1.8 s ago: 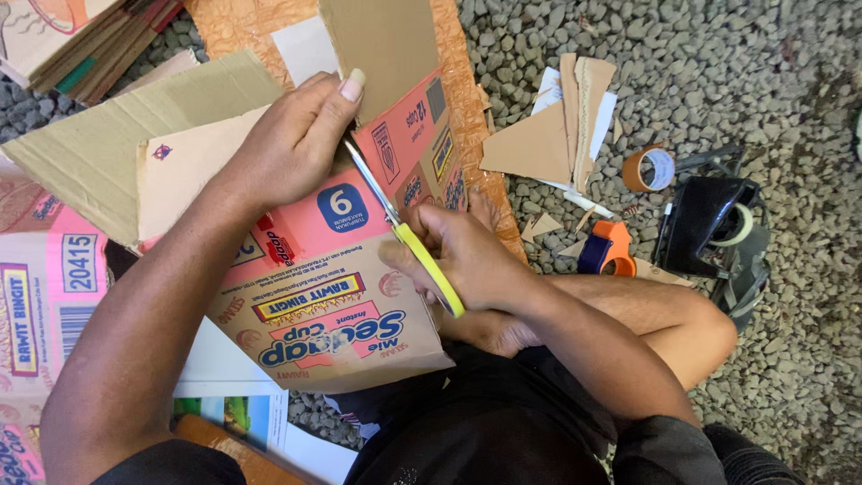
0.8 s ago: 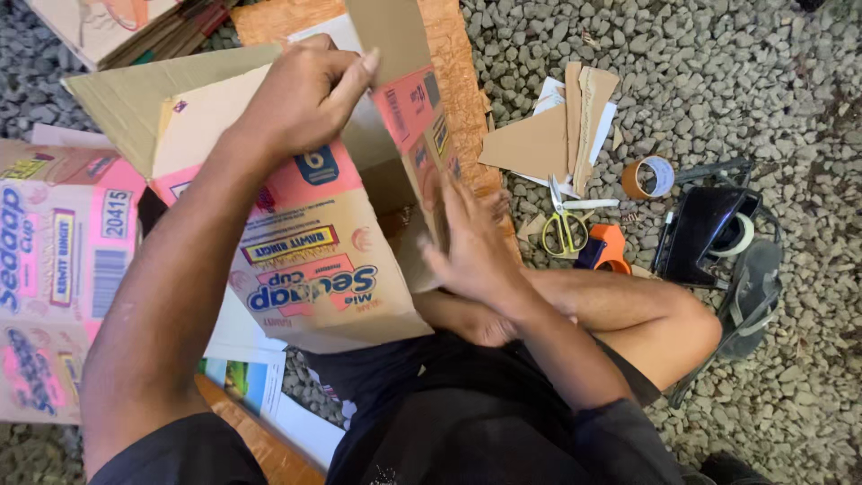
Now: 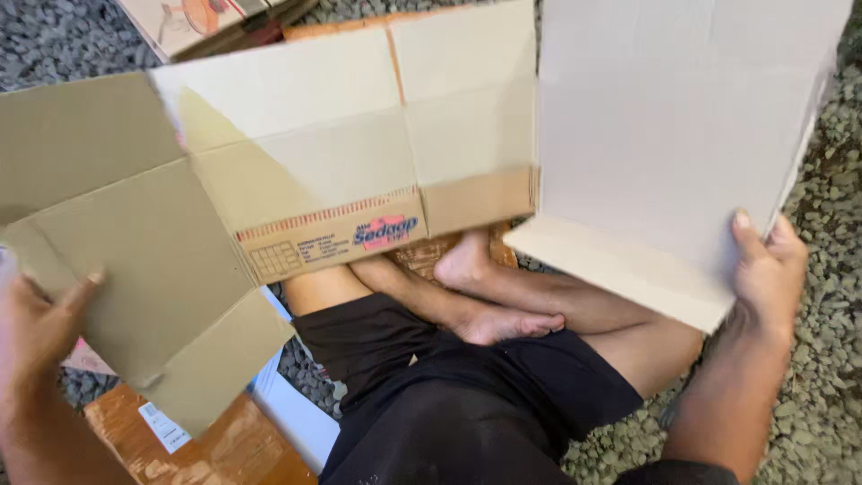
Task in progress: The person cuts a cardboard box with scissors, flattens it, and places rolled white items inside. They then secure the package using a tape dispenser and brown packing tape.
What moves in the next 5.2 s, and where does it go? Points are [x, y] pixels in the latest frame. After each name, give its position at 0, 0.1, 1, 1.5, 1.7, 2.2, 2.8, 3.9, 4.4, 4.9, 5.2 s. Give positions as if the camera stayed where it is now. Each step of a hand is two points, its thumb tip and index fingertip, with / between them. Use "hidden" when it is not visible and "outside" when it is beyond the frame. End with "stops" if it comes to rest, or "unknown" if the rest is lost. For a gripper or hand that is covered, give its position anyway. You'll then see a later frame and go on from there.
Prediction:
pink printed cardboard noodle box: [397, 155] [402, 159] [366, 105] [392, 143] [398, 153] [463, 172] [447, 163] [421, 121] [384, 13] [380, 89] [368, 94]
left hand: [102, 273]/[84, 259] [125, 286]/[114, 265] [342, 108]/[289, 89] [343, 147]/[341, 145] [338, 134]/[340, 138] [225, 80]/[247, 83] [398, 148]/[337, 145] [286, 101]/[261, 72] unknown
right hand: [735, 217]/[735, 202] [741, 230]/[742, 216] [483, 272]/[481, 262] [473, 322]/[473, 305] [494, 338]/[495, 316] [589, 369]/[590, 341] [611, 372]/[616, 338] [553, 331]/[558, 310] [470, 213]/[475, 188] [423, 242]/[428, 230] [398, 229]/[401, 220]

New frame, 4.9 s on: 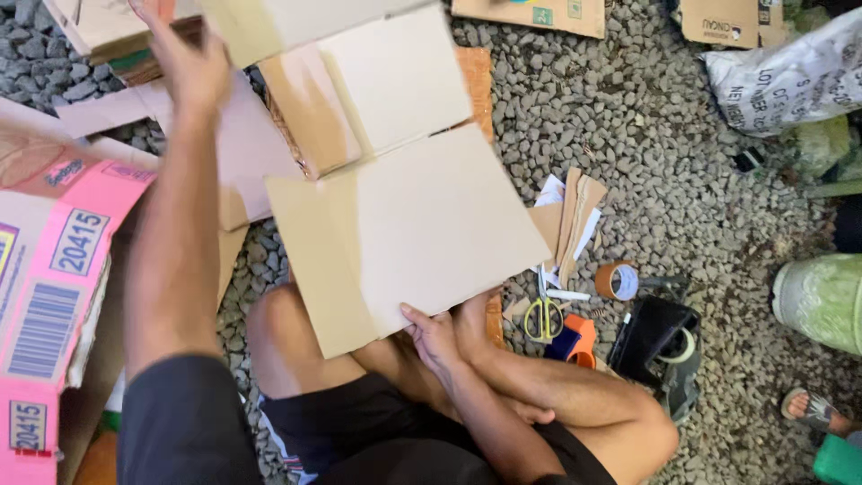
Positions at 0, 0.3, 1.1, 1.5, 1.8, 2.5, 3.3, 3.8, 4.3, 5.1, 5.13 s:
pink printed cardboard noodle box: [377, 135] [366, 143] [373, 128] [376, 142] [384, 124] [349, 107] [341, 126] [313, 118] stops
long slim white paper roll: outside outside outside outside outside outside hidden hidden hidden [508, 37] [498, 53]
short white paper roll: outside outside outside outside outside outside hidden hidden hidden outside [474, 11]
right hand: [405, 307]/[408, 290] [379, 291]/[379, 275] [502, 331]/[501, 331] [465, 269]/[480, 244] [429, 270]/[464, 233] [440, 243]/[466, 202] [490, 199]/[521, 167] [425, 126]/[464, 98] [423, 134]/[453, 113] [440, 120]/[456, 103] [439, 128]/[452, 114]

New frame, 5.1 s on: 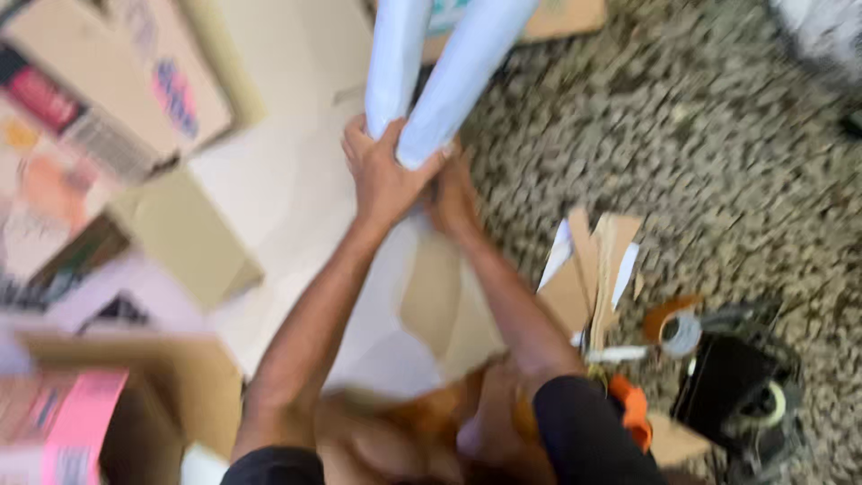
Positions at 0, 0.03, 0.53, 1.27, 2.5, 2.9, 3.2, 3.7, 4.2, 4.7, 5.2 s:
long slim white paper roll: [465, 74] [455, 102] [457, 262] [379, 299] [387, 301] [387, 301] [387, 301] [387, 301] [379, 292] [381, 310] [429, 263]
short white paper roll: [396, 61] [389, 96] [378, 302] [340, 329] hidden [344, 338] stops
large white roll with black end: hidden hidden hidden hidden hidden hidden outside [339, 270] [255, 313] [250, 273] [248, 324]
left hand: [446, 157]/[408, 124] [442, 185]/[405, 154] [446, 338]/[415, 317] [432, 331]/[373, 310] unknown
right hand: [419, 172]/[436, 140] [421, 181]/[436, 152] [436, 321]/[445, 292] [442, 283]/[452, 259] [434, 199]/[458, 168] [434, 192]/[458, 162] [430, 178]/[456, 141] [405, 329]/[451, 281] [371, 344]/[383, 313] [384, 361]/[414, 321] [455, 290]/[478, 267]

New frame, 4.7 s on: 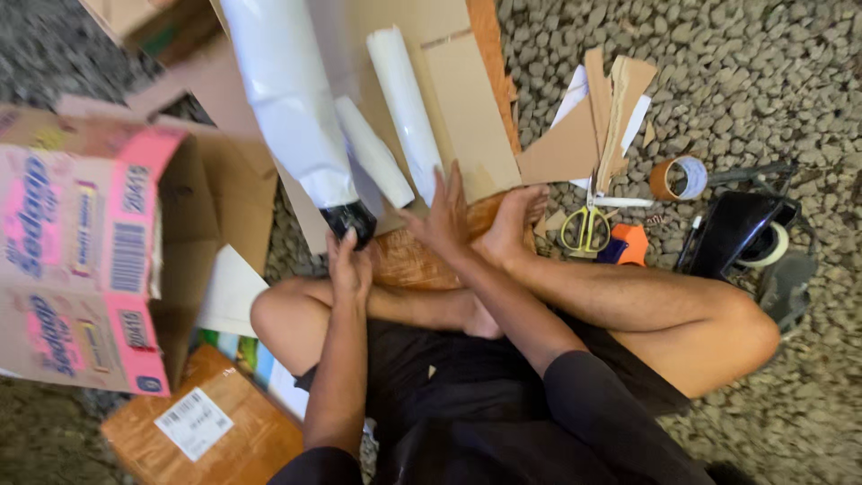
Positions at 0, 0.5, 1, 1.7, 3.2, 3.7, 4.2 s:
pink printed cardboard noodle box: [377, 88] [377, 88] [377, 88] [377, 88] [366, 106] [371, 169] [370, 209]
long slim white paper roll: [407, 115] [454, 89] [527, 30] [533, 105] stops
short white paper roll: [373, 152] [373, 152] [373, 152] [489, 123] hidden hidden [574, 98]
large white roll with black end: [292, 101] [286, 144] [286, 136] [274, 129] [565, 95] [541, 92] [451, 136]
left hand: [354, 234]/[340, 217] [347, 221]/[335, 208] [353, 212]/[342, 200] [336, 240]/[327, 219] [379, 191]/[374, 182] [399, 279]/[395, 270] [429, 301]/[438, 290]
right hand: [403, 210]/[435, 171] [475, 152]/[499, 128] [525, 129]/[558, 98] [476, 179]/[506, 157] [537, 215]/[552, 161] [518, 202]/[533, 159] [458, 229]/[468, 192]

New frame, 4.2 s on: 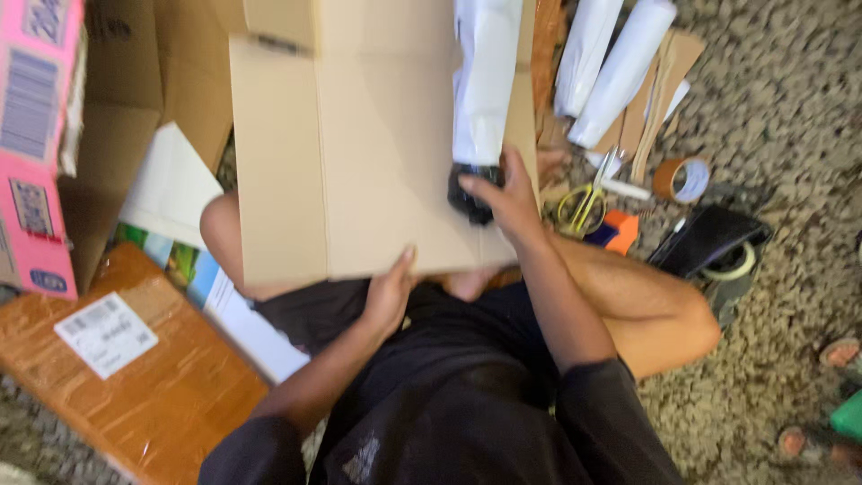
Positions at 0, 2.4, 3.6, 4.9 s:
pink printed cardboard noodle box: [377, 135] outside [423, 56] outside
large white roll with black end: [485, 74] outside [370, 53] outside
left hand: [410, 250]/[417, 240] outside [340, 78]/[331, 56] [372, 96]/[375, 69]
right hand: [465, 182]/[483, 143] [464, 150]/[501, 113] [370, 159]/[406, 105] [411, 158]/[449, 124]

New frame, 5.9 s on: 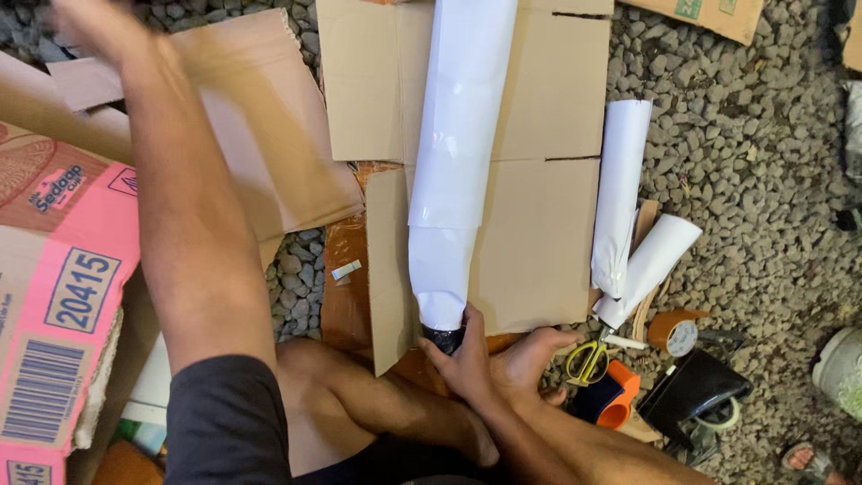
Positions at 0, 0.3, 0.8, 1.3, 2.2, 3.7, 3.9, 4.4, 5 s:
pink printed cardboard noodle box: [485, 162] [485, 162] [460, 279] [501, 281] [473, 311] [457, 252] [461, 248] [446, 275] [435, 269]
long slim white paper roll: [620, 195] [620, 195] [620, 195] [620, 195] hidden [570, 248] [581, 244] [573, 254] [562, 269]
short white paper roll: [649, 269] [649, 269] [649, 269] [649, 269] hidden [617, 279] [629, 273] [609, 276] [582, 279]
large white roll with black end: [459, 155] [450, 173] [409, 232] [418, 216] [400, 228] stops
left hand: outside [302, 145]/[252, 121] [336, 217]/[336, 214] [388, 249]/[369, 218] [362, 263]/[368, 259] [359, 261]/[336, 234] [368, 266]/[352, 236] [371, 259]/[350, 231] [571, 278]/[554, 249]
right hand: [423, 339]/[460, 299] [417, 335]/[458, 293] [391, 298]/[434, 260] [400, 303]/[442, 269] [410, 334]/[448, 297] [557, 254]/[588, 242] [563, 253]/[606, 238] unknown

